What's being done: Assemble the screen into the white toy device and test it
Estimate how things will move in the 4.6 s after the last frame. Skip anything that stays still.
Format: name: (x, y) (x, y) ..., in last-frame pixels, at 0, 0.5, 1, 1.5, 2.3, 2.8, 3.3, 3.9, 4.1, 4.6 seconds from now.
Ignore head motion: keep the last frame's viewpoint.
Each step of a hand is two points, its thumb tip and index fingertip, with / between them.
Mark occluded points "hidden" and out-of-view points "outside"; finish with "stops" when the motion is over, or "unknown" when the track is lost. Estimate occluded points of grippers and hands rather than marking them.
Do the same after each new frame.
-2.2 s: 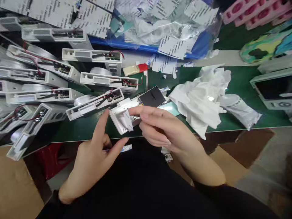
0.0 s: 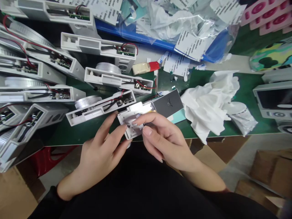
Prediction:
white toy casing with attached screen: (147, 112) (148, 112) (140, 119) (143, 112) (135, 123) (134, 125) (134, 127) (133, 126) (138, 121) (147, 119)
long white adhesive tape piece: (130, 125) (130, 123) (130, 119) (129, 118) (128, 119) hidden hidden hidden (136, 113) hidden
left hand: (125, 136)/(124, 127) (124, 136)/(129, 127) (124, 136)/(128, 120) (123, 134)/(126, 123) (122, 135)/(127, 123) (123, 136)/(128, 122) (119, 134)/(128, 122) (120, 134)/(128, 121) (120, 135)/(128, 122) (125, 137)/(128, 120)
right hand: (142, 126)/(134, 126) (140, 127)/(127, 119) (144, 113)/(130, 113) (145, 113)/(127, 120) (133, 118)/(128, 115) (134, 110)/(138, 116) (131, 117)/(136, 117) (133, 114)/(133, 119) (145, 106)/(142, 113) unknown

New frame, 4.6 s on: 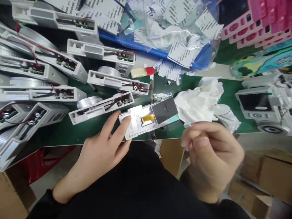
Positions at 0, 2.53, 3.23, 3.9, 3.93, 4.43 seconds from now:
tape roll with yellow core: hidden (107, 187) (127, 174) (128, 171) (128, 170) (134, 176)
small white and blue tape piece: hidden (154, 179) (145, 177) (154, 166) (155, 165) (173, 126)
left hand: (126, 136)/(129, 119) (102, 164)/(113, 162) (120, 180)/(125, 169) (135, 172)/(131, 178) (132, 172)/(128, 180) (136, 166)/(134, 166)

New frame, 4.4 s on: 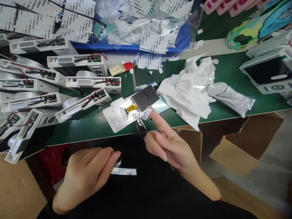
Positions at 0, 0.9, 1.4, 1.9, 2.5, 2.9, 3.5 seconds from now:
white toy casing with attached screen: (130, 109) (131, 107) (131, 105) (132, 104) (132, 105) (134, 105) (135, 104)
tape roll with yellow core: (112, 163) hidden hidden hidden hidden (132, 131) (133, 131)
small white and blue tape piece: (146, 114) (134, 116) (135, 115) (135, 113) (133, 113) (136, 112) (137, 111)
left hand: (113, 154)/(114, 155) (123, 135)/(124, 114) (125, 125)/(118, 108) (127, 125)/(115, 104) (128, 125)/(128, 115) (128, 126)/(136, 116) (128, 126)/(136, 115)
right hand: (151, 132)/(138, 108) (136, 142)/(134, 110) (140, 145)/(132, 111) (139, 140)/(134, 108) (141, 133)/(135, 110) (146, 130)/(139, 109) (154, 122)/(140, 114)

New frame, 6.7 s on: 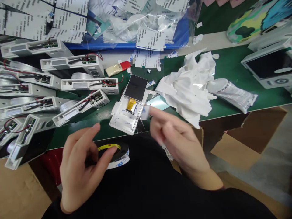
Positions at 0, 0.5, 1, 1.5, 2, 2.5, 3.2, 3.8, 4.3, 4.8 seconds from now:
white toy casing with attached screen: (131, 105) (131, 99) (130, 99) (129, 101) (127, 101) (128, 103) (129, 103) (131, 102) (134, 105) (130, 113)
tape roll with yellow core: hidden (116, 134) (116, 133) hidden hidden hidden hidden (114, 131) (114, 132) (109, 135)
small white and blue tape piece: (145, 112) (124, 101) (124, 102) (122, 105) (121, 104) (121, 104) (121, 103) (124, 98) (129, 100) (126, 106)
right hand: (162, 125)/(145, 111) (136, 113)/(123, 101) (134, 115)/(124, 102) (130, 123)/(123, 103) (125, 119)/(123, 104) (126, 116)/(121, 101) (134, 120)/(124, 103) (135, 119)/(127, 104) (126, 119)/(130, 99) (160, 112)/(153, 93)

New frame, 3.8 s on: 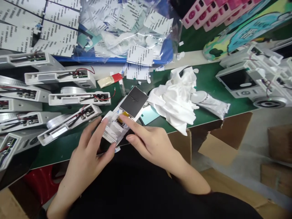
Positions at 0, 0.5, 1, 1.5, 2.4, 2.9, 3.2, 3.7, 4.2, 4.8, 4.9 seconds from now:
white toy casing with attached screen: (124, 116) (126, 118) (123, 124) (113, 128) (119, 130) (103, 134) (100, 136) (99, 136) (101, 138) (97, 138) (97, 138)
tape roll with yellow core: (108, 146) (107, 146) (102, 148) (105, 183) (196, 76) (186, 79) stops
small white and blue tape piece: (117, 112) (122, 113) (119, 118) (110, 121) hidden hidden hidden hidden hidden hidden hidden
left hand: (114, 141)/(107, 116) (115, 138)/(105, 116) (108, 143)/(98, 119) (86, 203)/(66, 146) (107, 142)/(99, 120) (104, 142)/(99, 121) (102, 142)/(98, 122) (100, 141)/(98, 123) (102, 142)/(99, 122) (101, 142)/(94, 120) (101, 142)/(95, 120)
right hand: (128, 135)/(120, 117) (119, 135)/(123, 112) (152, 128)/(144, 108) (124, 191)/(107, 175) (189, 92)/(181, 86) (106, 127)/(101, 129) (106, 127)/(100, 129) (105, 128)/(101, 130) (106, 126)/(103, 130) (101, 127)/(100, 127) (100, 128)/(99, 127)

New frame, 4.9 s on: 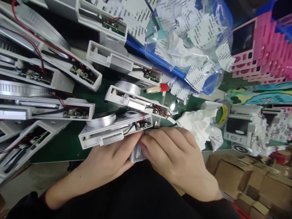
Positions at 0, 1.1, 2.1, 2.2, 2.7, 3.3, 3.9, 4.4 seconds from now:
right hand: (147, 141)/(141, 137) (151, 141)/(141, 144) (146, 138)/(141, 141) stops

